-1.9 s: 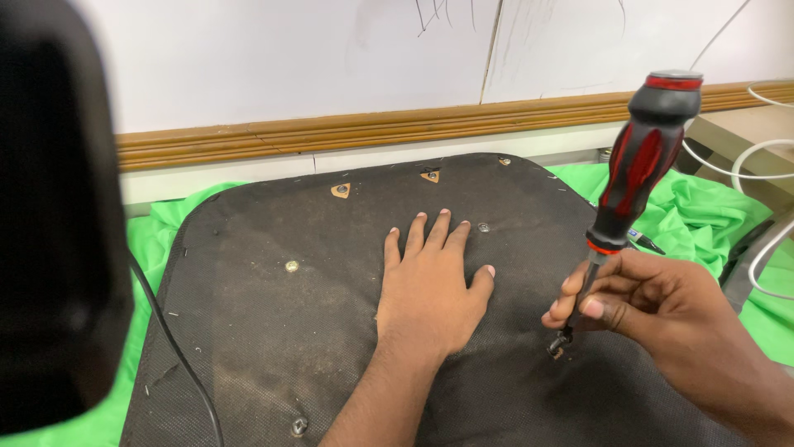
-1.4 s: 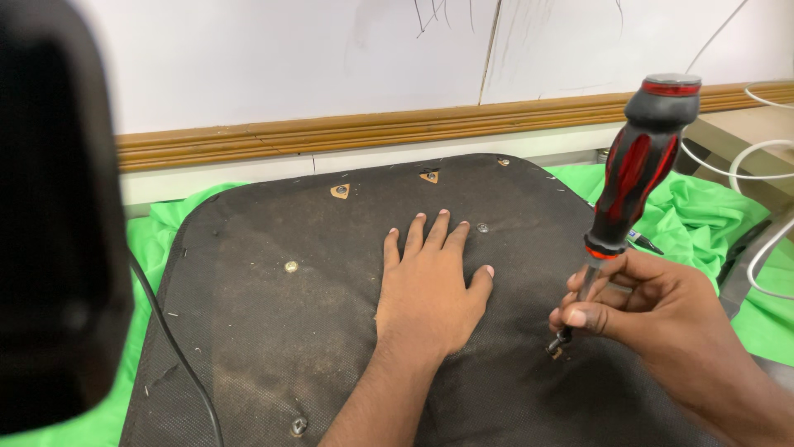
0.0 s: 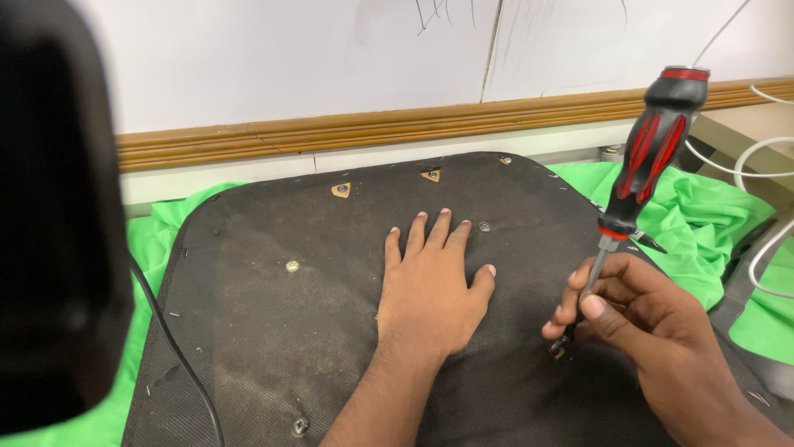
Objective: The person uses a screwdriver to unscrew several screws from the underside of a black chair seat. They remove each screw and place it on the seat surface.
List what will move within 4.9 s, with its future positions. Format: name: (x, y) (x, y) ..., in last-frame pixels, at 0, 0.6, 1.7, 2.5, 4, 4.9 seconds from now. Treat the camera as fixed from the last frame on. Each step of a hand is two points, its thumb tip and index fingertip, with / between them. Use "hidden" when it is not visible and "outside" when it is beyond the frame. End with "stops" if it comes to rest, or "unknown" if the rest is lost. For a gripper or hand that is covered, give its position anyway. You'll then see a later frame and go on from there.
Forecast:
red and black screwdriver: (622, 211) (498, 215) (444, 255) (420, 255) stops
left hand: (483, 268)/(458, 220) (486, 266)/(459, 216) (461, 263)/(445, 232) (474, 273)/(480, 239) (493, 279)/(490, 280) (492, 282)/(491, 280)
right hand: (587, 298)/(579, 286) (555, 259)/(540, 295) (508, 258)/(490, 274) (541, 349)/(564, 338) (558, 347)/(553, 323) (555, 358)/(550, 326)

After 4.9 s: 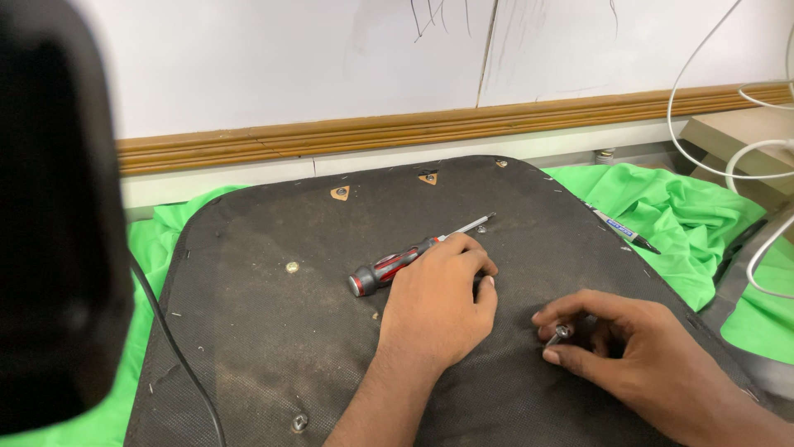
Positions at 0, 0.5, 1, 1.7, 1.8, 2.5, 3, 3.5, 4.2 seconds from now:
dark metal screw: (557, 338) (559, 334) (558, 334) (560, 334) (560, 333) (558, 332) (558, 330) (558, 333) (574, 307)
right hand: (550, 358)/(546, 326) (555, 347)/(544, 324) (555, 350)/(550, 321) (548, 348)/(544, 319) (555, 350)/(548, 322) (549, 348)/(543, 318) (553, 354)/(549, 322) (539, 356)/(546, 315) (568, 325)/(560, 302)

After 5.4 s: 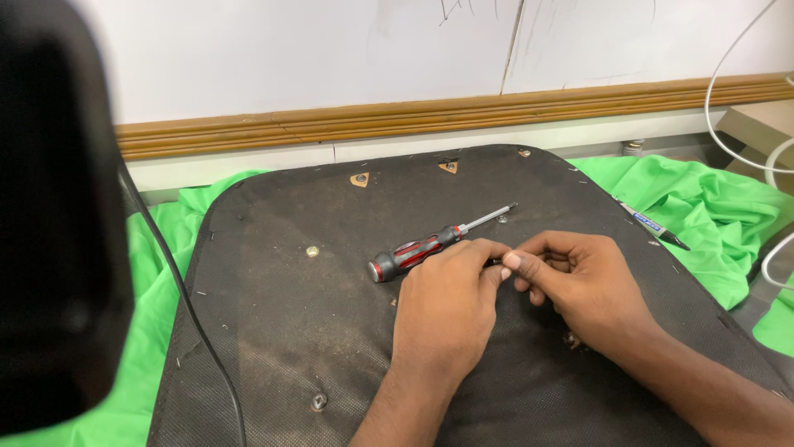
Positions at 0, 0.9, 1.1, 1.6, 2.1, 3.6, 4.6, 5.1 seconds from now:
red and black screwdriver: (438, 242) (438, 242) (438, 242) (438, 242) (438, 242) (481, 270) (559, 194) (507, 224)
dark metal screw: (499, 261) (494, 267) (482, 259) (486, 257) (507, 263) (409, 221) (446, 239) (444, 238)
left hand: (504, 264)/(503, 260) (491, 244)/(486, 258) (496, 249)/(489, 248) (502, 252)/(488, 241) (511, 270)/(503, 255) (404, 227)/(420, 231) (444, 243)/(441, 237) (450, 242)/(439, 239)
right hand: (513, 260)/(510, 271) (518, 262)/(513, 257) (516, 261)/(516, 256) (503, 276)/(508, 269) (507, 281)/(511, 267) (492, 295)/(487, 237) (564, 234)/(562, 207) (535, 250)/(529, 241)

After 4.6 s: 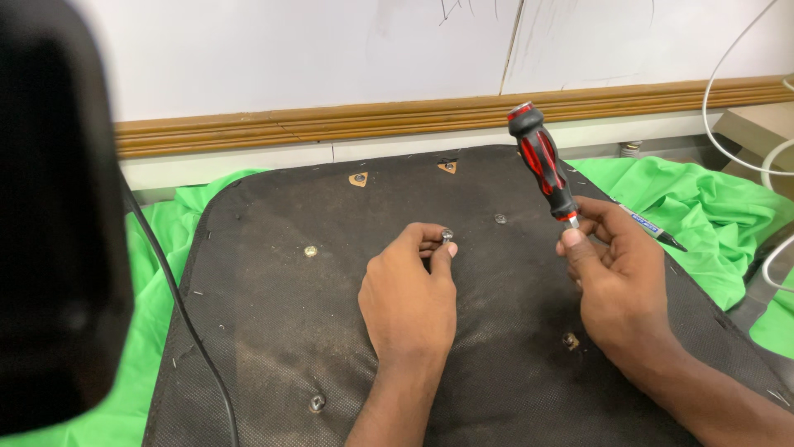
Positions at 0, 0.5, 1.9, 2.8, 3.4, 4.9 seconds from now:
red and black screwdriver: (560, 196) (506, 225) (486, 243) (489, 237) (483, 242) (526, 214)
dark metal screw: (445, 240) (443, 239) (442, 242) (445, 241) (444, 242) (402, 222)
left hand: (443, 244)/(440, 238) (449, 243)/(438, 240) (445, 247)/(437, 248) (447, 251)/(439, 245) (448, 252)/(439, 244) (395, 223)/(391, 200)
right hand: (564, 236)/(561, 209) (535, 251)/(528, 243) (520, 261)/(517, 258) (519, 252)/(515, 259) (503, 267)/(512, 260) (538, 246)/(536, 246)

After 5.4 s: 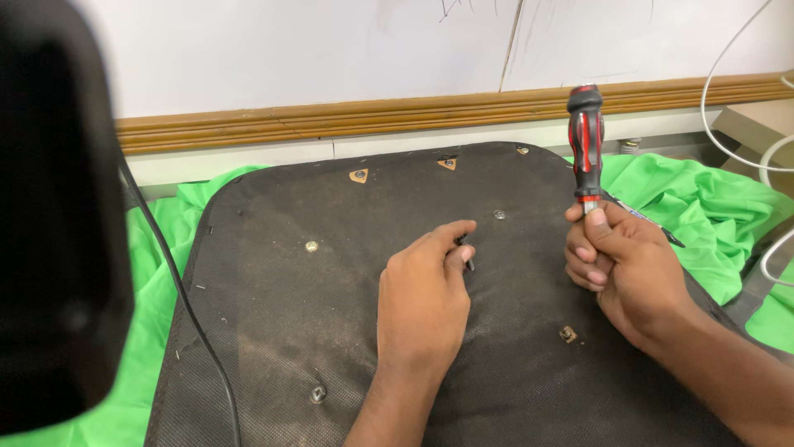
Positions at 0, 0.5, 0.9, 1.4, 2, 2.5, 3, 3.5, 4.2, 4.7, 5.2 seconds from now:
red and black screwdriver: (587, 176) (626, 212) (588, 251) (586, 258) (588, 257) (592, 255) (592, 249) (596, 251) (597, 255) (605, 253) (587, 264)
dark metal screw: (466, 253) (466, 253) (446, 246) (454, 244) (453, 244) (453, 256) (454, 255) (452, 246) (465, 255) (459, 252) (448, 252)
left hand: (458, 245)/(463, 226) (463, 251)/(463, 219) (448, 254)/(444, 244) (454, 258)/(443, 252) (454, 260)/(447, 263) (455, 260)/(450, 261) (451, 261)/(449, 262) (463, 258)/(447, 256) (482, 269)/(459, 272) (458, 267)/(447, 237) (450, 267)/(444, 216)
right hand: (589, 210)/(568, 219) (561, 229)/(552, 226) (548, 240)/(513, 233) (545, 249)/(511, 244) (548, 247)/(515, 245) (550, 244)/(520, 246) (555, 238)/(528, 238) (560, 237)/(533, 236) (558, 239)/(535, 245) (569, 234)/(540, 233) (545, 253)/(515, 250)

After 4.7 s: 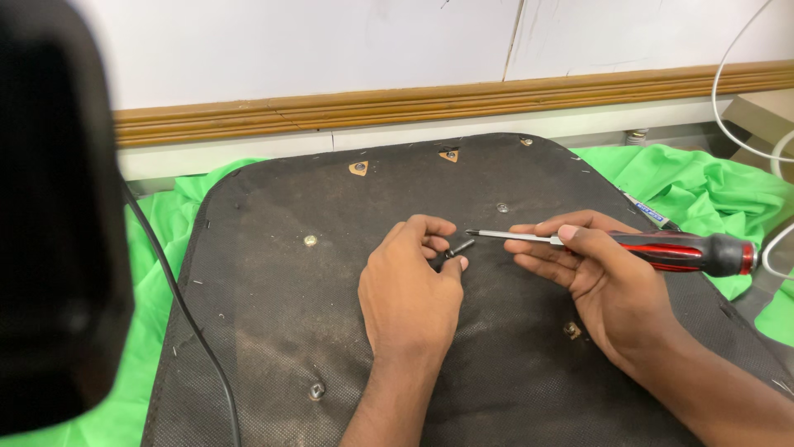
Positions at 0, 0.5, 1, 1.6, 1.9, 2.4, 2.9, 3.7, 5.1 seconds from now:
red and black screwdriver: (609, 247) (591, 259) (594, 260) (600, 260) (606, 256) (604, 251) (558, 285) (570, 272) (590, 247)
dark metal screw: (459, 248) (448, 248) (452, 250) (454, 250) (457, 249) (444, 241) stops
left hand: (458, 263)/(447, 233) (450, 263)/(444, 212) (446, 258)/(445, 221) (450, 258)/(447, 229) (450, 257)/(448, 234) (443, 247)/(439, 226) (435, 261)/(421, 210) (435, 260)/(411, 202) (439, 260)/(425, 214)
right hand: (572, 228)/(543, 228) (548, 249)/(517, 246) (550, 247)/(518, 247) (561, 239)/(532, 246) (566, 236)/(542, 240) (567, 232)/(549, 232) (515, 279)/(484, 260) (530, 257)/(492, 254) (555, 233)/(532, 229)

